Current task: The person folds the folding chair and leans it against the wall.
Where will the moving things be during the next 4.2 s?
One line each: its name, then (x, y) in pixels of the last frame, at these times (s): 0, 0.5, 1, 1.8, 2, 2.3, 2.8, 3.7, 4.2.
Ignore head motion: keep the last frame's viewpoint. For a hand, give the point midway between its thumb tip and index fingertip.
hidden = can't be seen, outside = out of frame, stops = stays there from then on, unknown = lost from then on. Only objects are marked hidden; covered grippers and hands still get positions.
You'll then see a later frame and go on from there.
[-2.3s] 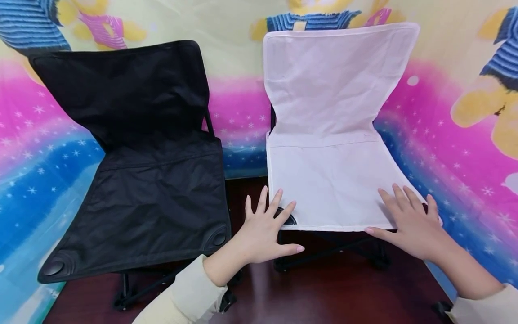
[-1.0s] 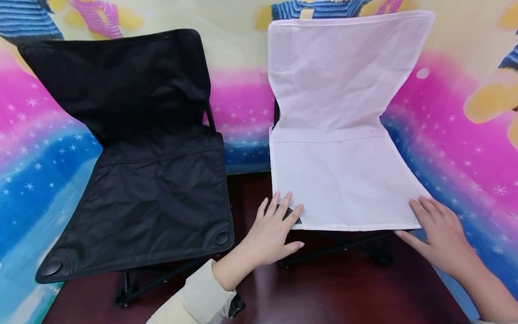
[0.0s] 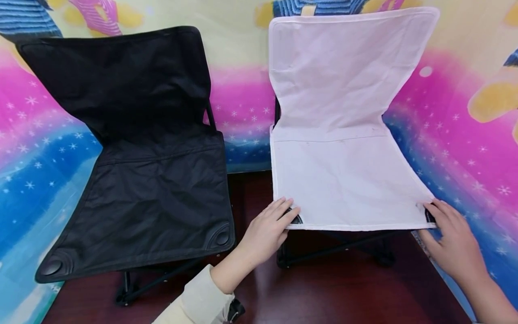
right hand: (428, 214) (433, 214) (436, 212) (433, 212) (432, 212) (432, 211) (431, 207) (429, 204) (427, 201)

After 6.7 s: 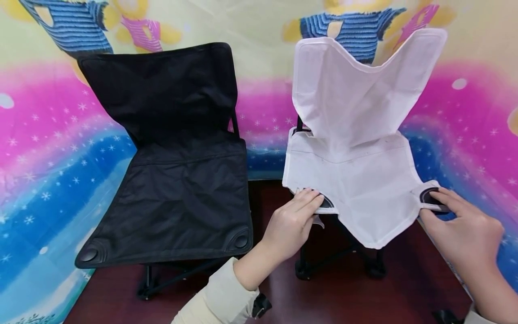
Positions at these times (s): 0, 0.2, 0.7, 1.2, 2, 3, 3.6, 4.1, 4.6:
right hand: (438, 199) (436, 198) (432, 195) (427, 193) (417, 187) (403, 184) (396, 182) (392, 180) (385, 178)

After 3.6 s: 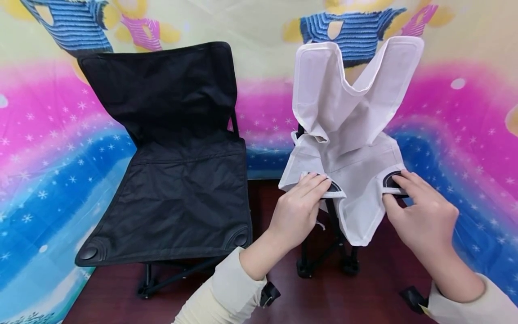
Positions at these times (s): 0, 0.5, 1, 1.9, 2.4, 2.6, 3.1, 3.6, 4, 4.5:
right hand: (396, 181) (392, 179) (386, 177) (379, 175) (375, 173) (374, 172) (373, 171) (370, 170) (372, 171) (372, 175)

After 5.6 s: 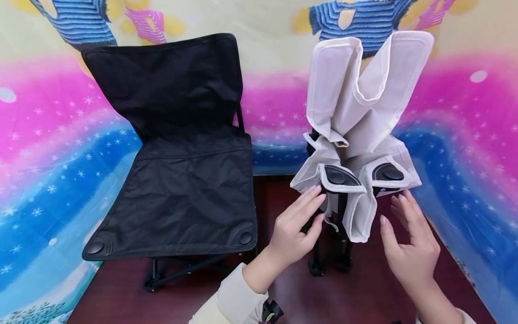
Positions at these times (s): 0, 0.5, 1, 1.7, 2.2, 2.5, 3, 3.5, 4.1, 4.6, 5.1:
left hand: (327, 205) (320, 215) (317, 222) (315, 229) (316, 236) (317, 238) (317, 239) (315, 243) (313, 245) (313, 247) (317, 249)
right hand: (396, 206) (383, 213) (377, 222) (374, 237) (369, 242) (368, 243) (366, 244) (364, 245) (362, 249) (360, 250) (357, 249)

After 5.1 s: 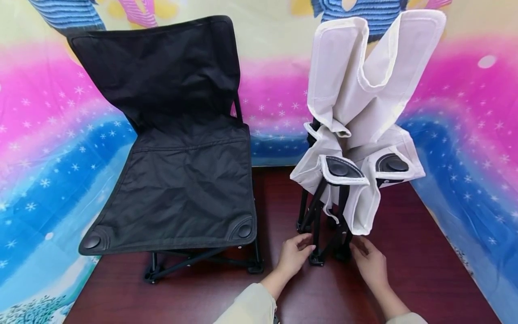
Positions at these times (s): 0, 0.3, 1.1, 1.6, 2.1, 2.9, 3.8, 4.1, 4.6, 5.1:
white folding chair: (357, 144) (357, 144) (357, 144) (354, 140) (347, 133) (339, 125) (335, 118) (333, 116) (330, 113) (330, 111)
left hand: (317, 242) (318, 241) (321, 235) (320, 229) (315, 218) (311, 206) (310, 198) (311, 196) (309, 191) (309, 188)
right hand: (356, 240) (355, 239) (353, 237) (352, 232) (347, 223) (341, 213) (340, 201) (339, 198) (337, 196) (336, 193)

